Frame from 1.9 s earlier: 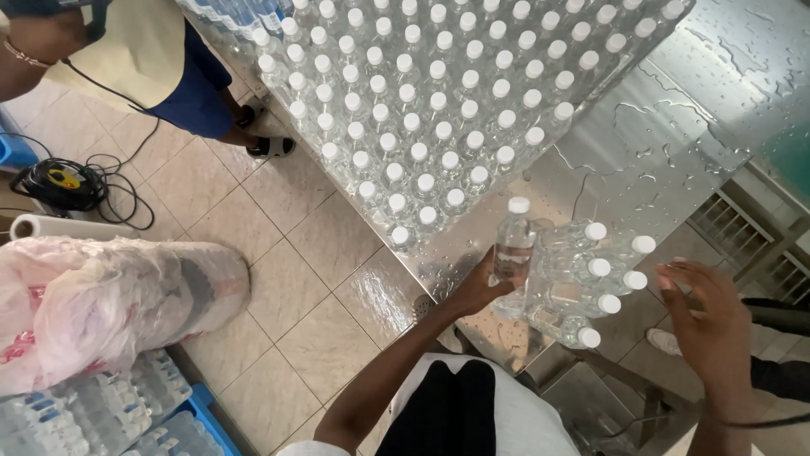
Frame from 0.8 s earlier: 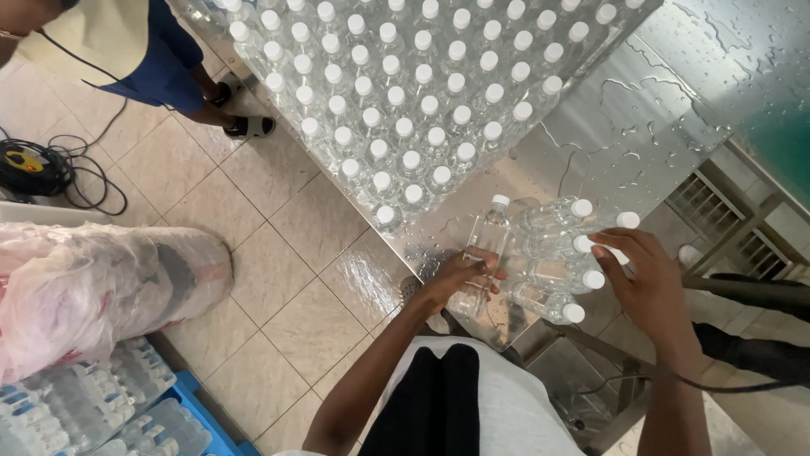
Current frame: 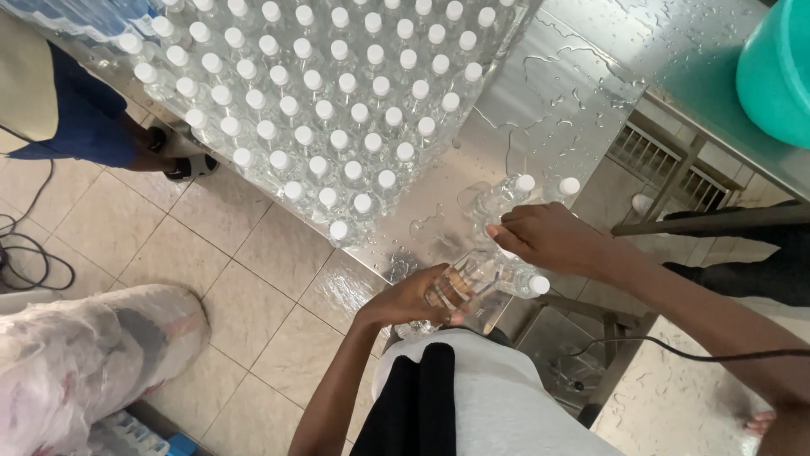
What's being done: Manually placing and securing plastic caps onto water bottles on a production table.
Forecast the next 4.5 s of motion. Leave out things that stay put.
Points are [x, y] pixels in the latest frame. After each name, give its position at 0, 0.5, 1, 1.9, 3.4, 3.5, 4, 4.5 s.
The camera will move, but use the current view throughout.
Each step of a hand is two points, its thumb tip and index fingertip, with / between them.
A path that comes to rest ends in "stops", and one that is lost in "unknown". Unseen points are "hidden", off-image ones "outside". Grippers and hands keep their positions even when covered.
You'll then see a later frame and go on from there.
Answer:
clear water bottle with white cap: [458, 284] [462, 299] [505, 192] [488, 60] stops
clear water bottle with white cap: [499, 199] [499, 199] [494, 196] [489, 192] [452, 261] [454, 266] [490, 218] [534, 98]
left hand: [460, 318]/[465, 289] [462, 335]/[477, 295] [467, 186]/[496, 159] [494, 209]/[498, 175] [452, 286]/[465, 260] [444, 294]/[469, 274] [480, 251]/[469, 218] [485, 200]/[485, 162]
right hand: [494, 238]/[514, 240] [516, 256]/[524, 269] [551, 162]/[537, 165] [498, 56]/[506, 28] [486, 210]/[502, 215] [498, 228]/[494, 219] [544, 192]/[538, 190] [539, 66]/[549, 63]

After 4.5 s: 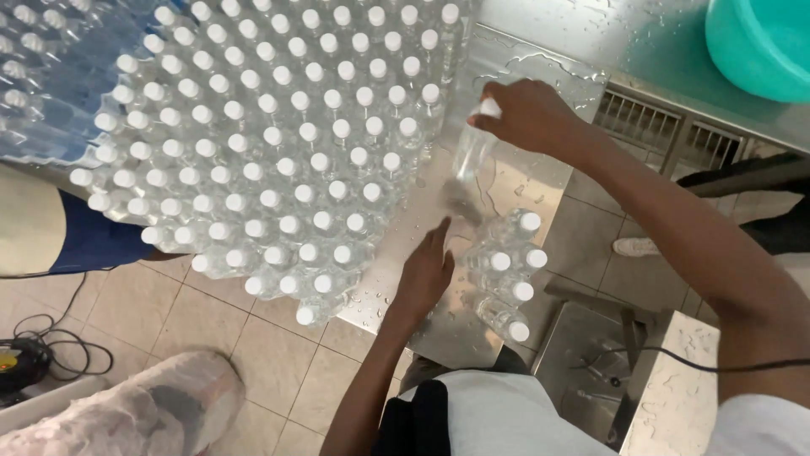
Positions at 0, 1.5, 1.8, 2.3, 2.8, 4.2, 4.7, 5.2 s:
clear water bottle with white cap: [473, 149] [435, 87] stops
clear water bottle with white cap: [483, 262] [432, 270] [439, 299] [443, 325] [438, 388] hidden [449, 62] [449, 62]
clear water bottle with white cap: [509, 232] [509, 232] [509, 232] [509, 232] [509, 232] [509, 232] [460, 220] [414, 302]
left hand: [451, 254]/[444, 215] [437, 274]/[443, 267] [441, 309]/[453, 290] [435, 362]/[451, 323] [408, 387]/[450, 389] [487, 244]/[495, 203] [463, 242]/[465, 210] [404, 279]/[438, 285]
right hand: [471, 117]/[484, 107] [526, 240]/[514, 226] [473, 242]/[454, 230] [465, 262]/[499, 268] [498, 378]/[495, 342] unknown

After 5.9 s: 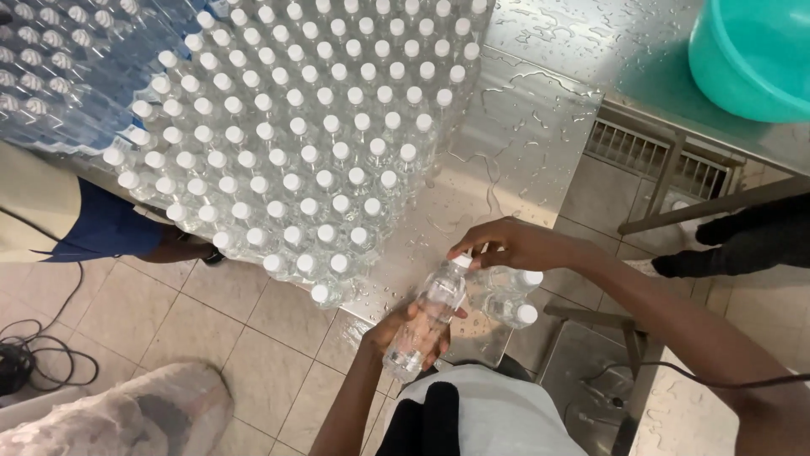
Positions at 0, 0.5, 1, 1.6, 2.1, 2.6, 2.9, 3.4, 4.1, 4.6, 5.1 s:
clear water bottle with white cap: [428, 318] [453, 323] [427, 352] [445, 324] [448, 337] [492, 207] [514, 125] [472, 51] hidden hidden hidden
clear water bottle with white cap: [518, 248] [518, 248] [518, 248] [518, 248] [518, 248] [518, 248] [518, 248] [518, 248] [493, 225] [458, 259] [440, 276]
left hand: [415, 302]/[457, 315] [471, 322]/[466, 312] [421, 344]/[458, 364] [452, 342]/[467, 313] [449, 322]/[486, 342] [502, 230]/[487, 186] [509, 180]/[484, 131] [490, 263]/[504, 224] [499, 253]/[498, 219] [460, 247]/[471, 255] [444, 270]/[454, 269]
right hand: [472, 264]/[454, 255] [475, 267]/[468, 264] [484, 328]/[493, 303] [509, 293]/[479, 266] [504, 319]/[500, 289] [537, 169]/[536, 185] [520, 97]/[530, 97] [469, 31]/[478, 29] [615, 242]/[606, 232] [602, 236]/[591, 226] [481, 228]/[471, 218]

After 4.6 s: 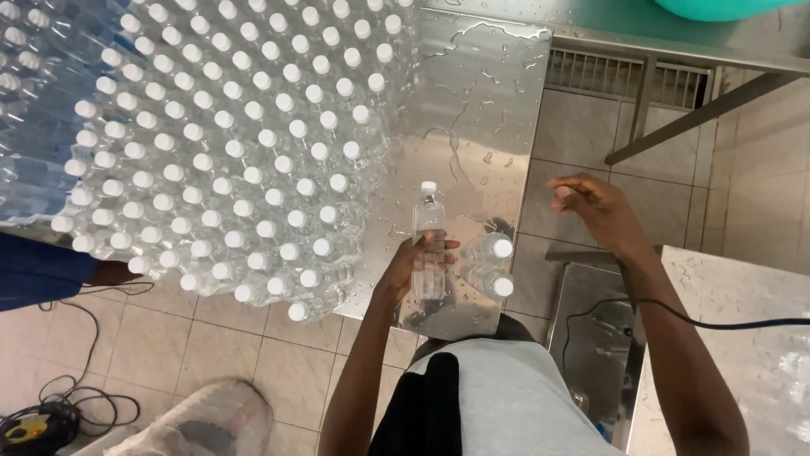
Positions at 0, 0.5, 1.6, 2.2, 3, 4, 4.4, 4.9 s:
clear water bottle with white cap: [429, 243] [414, 265] [415, 311] [431, 164] [416, 7] hidden hidden hidden
clear water bottle with white cap: [483, 280] [483, 280] [483, 280] [483, 280] [483, 280] [412, 269] [408, 288] [411, 328]
left hand: [428, 231]/[445, 234] [416, 258]/[429, 252] [431, 334]/[465, 315] [427, 191]/[418, 143] [490, 303]/[469, 260] [409, 266]/[422, 253] [411, 297]/[421, 273] [403, 330]/[440, 313]
right hand: [563, 191]/[552, 183] [439, 211]/[430, 202] [461, 246]/[475, 254] [450, 111]/[465, 143] outside [489, 218]/[478, 207] [415, 239]/[404, 232] [441, 290]/[440, 262]

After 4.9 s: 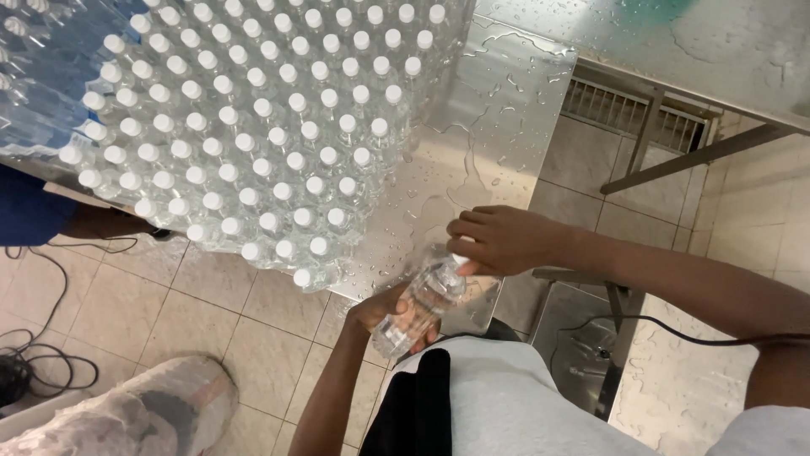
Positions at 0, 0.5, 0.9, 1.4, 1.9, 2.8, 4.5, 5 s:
clear water bottle with white cap: [491, 244] [491, 244] [491, 244] [491, 244] [461, 233] [438, 270] [426, 212] [494, 17]
clear water bottle with white cap: [420, 308] [455, 195] [497, 109] hidden hidden hidden hidden hidden
left hand: [413, 309]/[447, 299] [461, 221]/[438, 179] [485, 161]/[464, 118] [502, 256]/[489, 212] [451, 229]/[456, 230] [453, 265]/[447, 271] [405, 297]/[383, 269] [378, 347]/[370, 333]
right hand: [459, 272]/[458, 246] [476, 143]/[503, 171] [513, 81]/[512, 88] unknown

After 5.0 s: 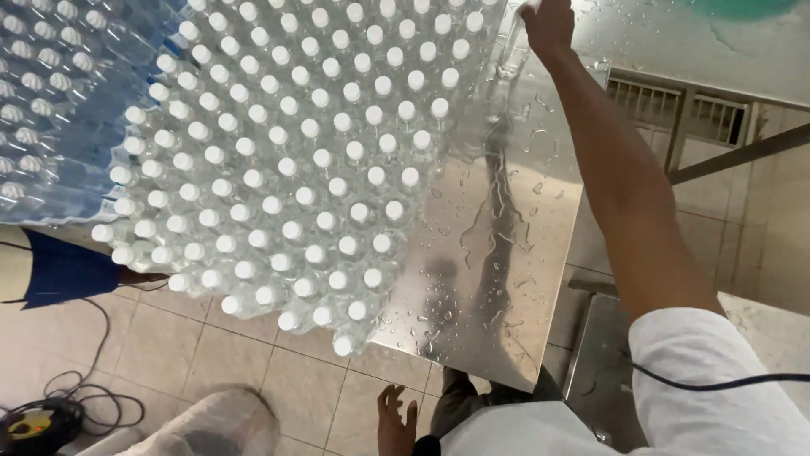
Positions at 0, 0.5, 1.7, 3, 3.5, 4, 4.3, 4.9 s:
left hand: [415, 401]/[404, 385] [435, 424]/[432, 411] outside outside outside outside outside outside
right hand: [522, 8]/[534, 1] [530, 22]/outside outside outside outside outside outside outside

